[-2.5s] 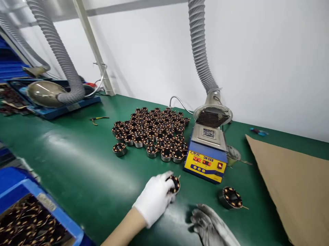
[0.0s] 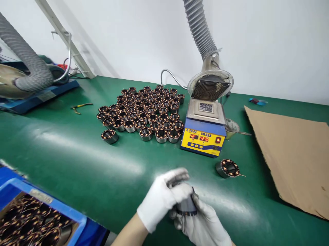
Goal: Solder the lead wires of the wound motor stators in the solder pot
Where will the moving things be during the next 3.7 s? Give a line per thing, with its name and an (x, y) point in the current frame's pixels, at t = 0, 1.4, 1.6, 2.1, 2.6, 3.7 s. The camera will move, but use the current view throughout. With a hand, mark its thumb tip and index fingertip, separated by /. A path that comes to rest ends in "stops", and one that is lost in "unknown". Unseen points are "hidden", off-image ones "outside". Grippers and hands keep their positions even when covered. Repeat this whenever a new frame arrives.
left hand: (189, 183)/(186, 171) (186, 183)/(185, 171) (176, 169)/(177, 169) (180, 185)/(177, 184) (175, 182)/(182, 182) (183, 180)/(179, 180)
right hand: (194, 195)/(179, 194) (178, 205)/(185, 198) (176, 201)/(184, 200) (175, 202)/(182, 198) (174, 206)/(184, 186) (174, 204)/(189, 179)

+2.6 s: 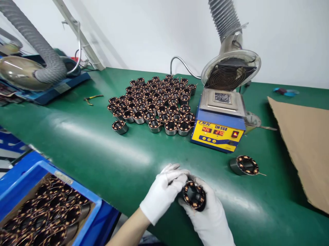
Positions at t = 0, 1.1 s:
left hand: (186, 175)/(193, 176) (194, 174)/(189, 174)
right hand: (183, 198)/(194, 179) (183, 196)/(200, 173)

